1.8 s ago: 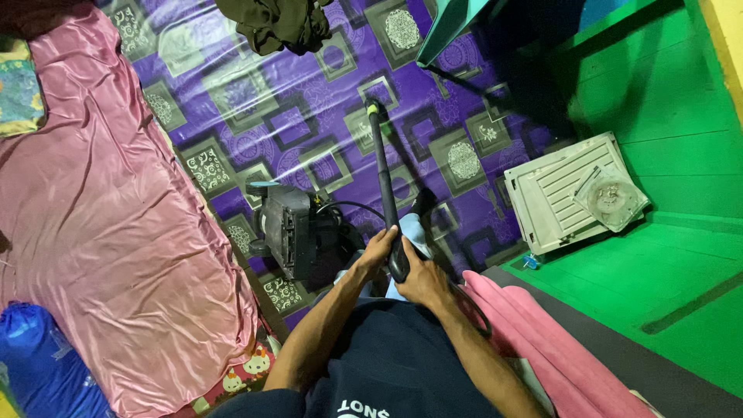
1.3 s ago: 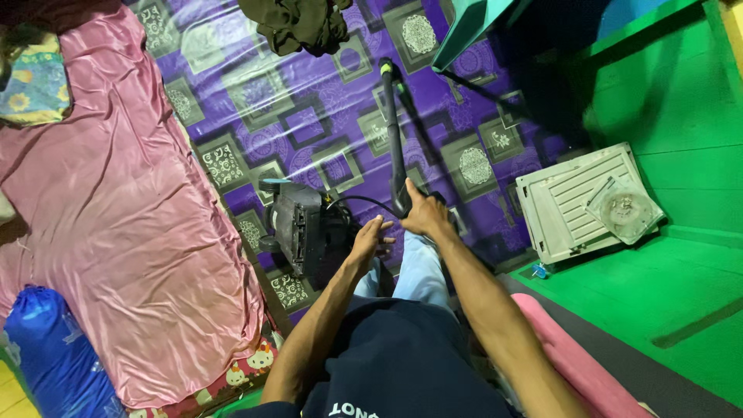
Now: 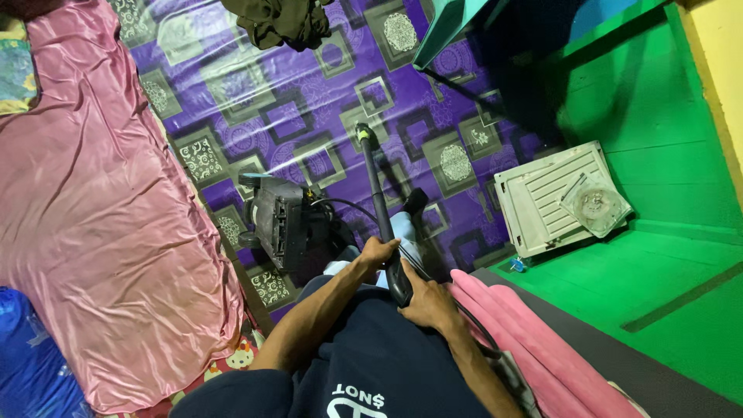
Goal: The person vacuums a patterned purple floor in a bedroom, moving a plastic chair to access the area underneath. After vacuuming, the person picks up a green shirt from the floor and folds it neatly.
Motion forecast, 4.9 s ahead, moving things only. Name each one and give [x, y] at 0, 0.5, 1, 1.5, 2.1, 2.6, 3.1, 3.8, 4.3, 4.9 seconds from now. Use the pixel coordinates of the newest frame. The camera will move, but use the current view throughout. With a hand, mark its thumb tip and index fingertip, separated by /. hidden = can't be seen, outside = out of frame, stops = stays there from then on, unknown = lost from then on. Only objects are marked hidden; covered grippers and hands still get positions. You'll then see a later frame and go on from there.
black vacuum wand with green tip: [381, 211] [376, 206] [364, 174] [343, 112] [338, 111] [330, 133] [345, 130] [371, 139] [357, 120] [307, 83]
left hand: [399, 239]/[394, 251] [396, 236]/[390, 246] [385, 209]/[384, 208] [359, 167]/[359, 160] [353, 147]/[357, 144] [346, 145]/[357, 148] [342, 144]/[366, 145] [392, 153]/[390, 158] [377, 139]/[375, 141] [331, 103]/[333, 107]
right hand: [401, 311]/[407, 254] [399, 303]/[403, 249] [391, 263]/[392, 214] [366, 187]/[368, 139] [364, 176]/[359, 132] [351, 197]/[347, 150] [373, 186]/[366, 142] [401, 194]/[402, 153] [384, 178]/[385, 136] [323, 136]/[325, 97]

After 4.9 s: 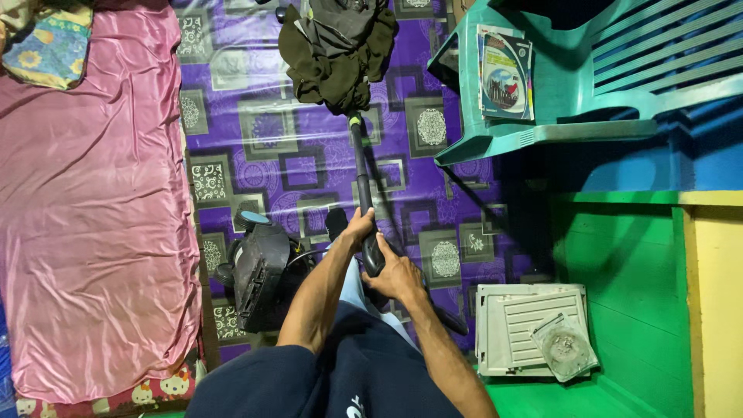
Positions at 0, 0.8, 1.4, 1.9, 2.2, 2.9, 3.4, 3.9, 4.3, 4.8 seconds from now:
black vacuum wand with green tip: [363, 192] [402, 263] [399, 269] [357, 218] [353, 197] [361, 228] [389, 299] [363, 271] [343, 227] [347, 226]
left hand: [374, 208]/[374, 209] [414, 274]/[407, 273] [410, 285]/[404, 279] [369, 240]/[370, 240] [360, 236]/[358, 232] [376, 252]/[378, 257] [419, 318]/[401, 310] [390, 294]/[375, 284] [364, 256]/[357, 252] [364, 256]/[369, 257]
right hand: [364, 278]/[380, 231] [429, 370]/[433, 308] [424, 377]/[428, 319] [377, 318]/[379, 264] [375, 284]/[371, 238] [391, 321]/[384, 268] [436, 409]/[425, 346] [402, 381]/[396, 325] [376, 318]/[367, 268] [383, 310]/[372, 262]

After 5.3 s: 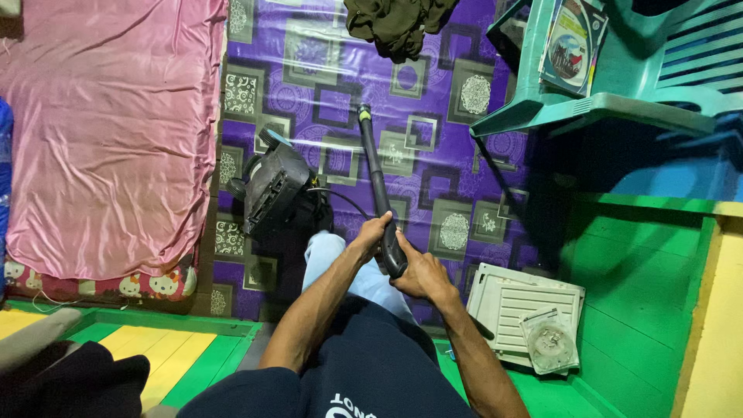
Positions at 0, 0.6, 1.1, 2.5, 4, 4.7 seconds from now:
black vacuum wand with green tip: [380, 188] [360, 209] [362, 193] [376, 191] [392, 99] [363, 87]
black wheeled vacuum body: [276, 186] [276, 186] [276, 186] [290, 188] [350, 145] [312, 134]
left hand: [390, 212]/[396, 226] [353, 224]/[357, 233] [297, 218]/[298, 223] [292, 187]/[280, 184] [345, 137]/[344, 140] [305, 136]/[309, 143]
right hand: [395, 284]/[399, 228] [350, 299]/[377, 254] [323, 286]/[360, 250] [317, 275]/[360, 247] [347, 156]/[382, 143] [301, 140]/[309, 149]

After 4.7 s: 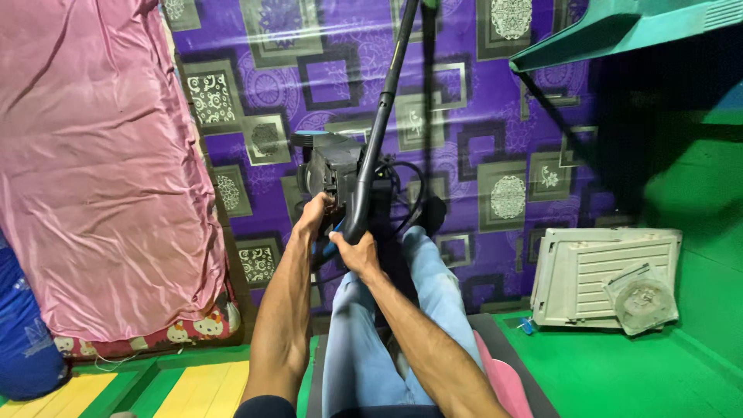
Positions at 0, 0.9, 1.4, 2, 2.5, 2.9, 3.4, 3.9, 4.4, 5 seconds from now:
black vacuum wand with green tip: [383, 116] [417, 129] [418, 125] [436, 153] [444, 206] stops
black wheeled vacuum body: [334, 176] [351, 193] hidden hidden hidden hidden hidden hidden hidden hidden
teal plastic chair: [627, 26] [627, 26] [627, 26] [627, 26] [627, 26] [627, 26] [627, 26] [627, 26] outside outside
left hand: [330, 198]/[337, 203] [378, 233]/[368, 223] [383, 241]/[371, 225] [445, 246]/[433, 227] [561, 254]/[544, 240] [638, 239]/[628, 217] [723, 237]/[713, 210] outside outside outside
right hand: [333, 234]/[344, 235] [386, 253]/[391, 248] [403, 260]/[418, 245] [483, 293]/[506, 270] [623, 288]/[645, 253] outside outside outside outside outside

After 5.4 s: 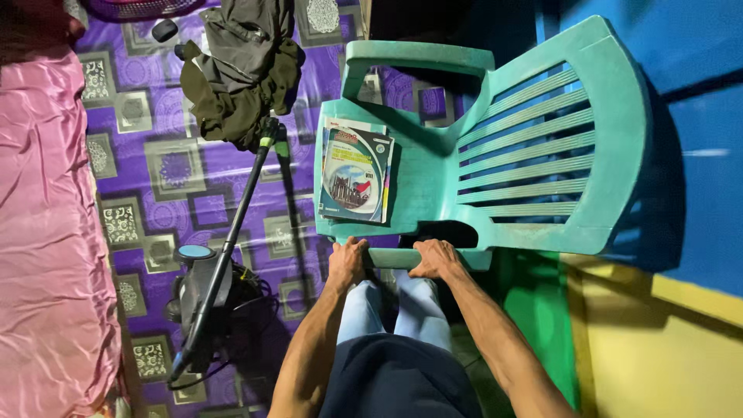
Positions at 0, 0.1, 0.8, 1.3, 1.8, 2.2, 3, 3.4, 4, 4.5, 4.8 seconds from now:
black vacuum wand with green tip: [228, 250] [228, 250] [228, 250] [228, 250] [228, 250] [228, 250] [228, 250] [228, 250] [228, 250] [219, 162] [215, 162]
teal plastic chair: [453, 165] [454, 165] [446, 170] [441, 186] [455, 198] [454, 202] [450, 190] stops
left hand: [357, 259]/[367, 245] [358, 263]/[368, 247] [359, 271]/[369, 257] [372, 306]/[378, 281] [399, 326]/[401, 304] [365, 311]/[362, 297] [231, 289]/[221, 275] [192, 280]/[184, 266] [194, 268]/[188, 251] stops
right hand: [411, 275]/[420, 254] [413, 274]/[421, 254] [415, 281]/[419, 257] [427, 301]/[428, 278] [451, 321]/[450, 297] [448, 326]/[443, 294] [323, 281]/[331, 263] [254, 281]/[265, 265] [229, 264]/[244, 256] [223, 266]/[236, 262] [219, 274]/[231, 270]

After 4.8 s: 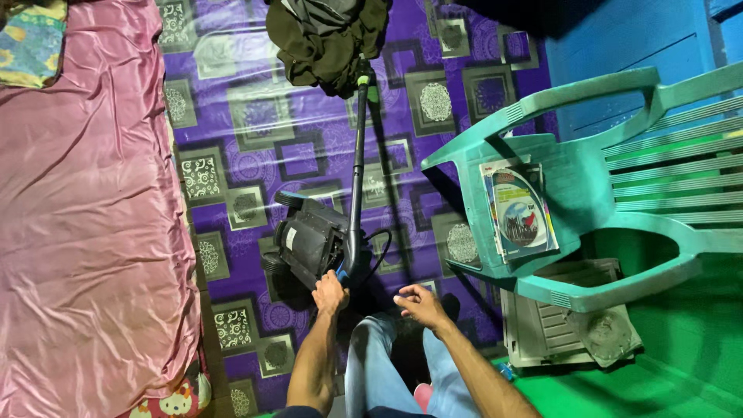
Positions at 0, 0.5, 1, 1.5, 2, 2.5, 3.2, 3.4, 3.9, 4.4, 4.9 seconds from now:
black vacuum wand with green tip: [358, 180] [413, 191] [444, 221] [435, 227] [426, 209] [420, 177] [408, 118] [399, 99] [386, 88] [384, 83] [414, 112]
black wheeled vacuum body: [316, 243] [316, 243] [316, 243] [311, 268] [313, 253] [312, 233] [288, 148] [284, 125] [277, 121] [276, 119] [296, 122]
left hand: [349, 290]/[334, 275] [429, 281]/[409, 265] [425, 299]/[417, 290] [352, 318]/[327, 308] [344, 291]/[330, 283] [332, 261]/[308, 257] [284, 183]/[271, 164] [273, 151]/[268, 144] [270, 162]/[259, 145] [280, 168]/[270, 156] [389, 161]/[384, 176]
right hand: [397, 300]/[400, 294] [416, 265]/[414, 266] [452, 273]/[457, 280] [452, 317]/[458, 283] [442, 300]/[448, 301] [428, 255]/[432, 259] [394, 194]/[398, 203] [380, 176]/[386, 187] [357, 166]/[372, 169] [354, 157]/[392, 142] [385, 191]/[422, 162]

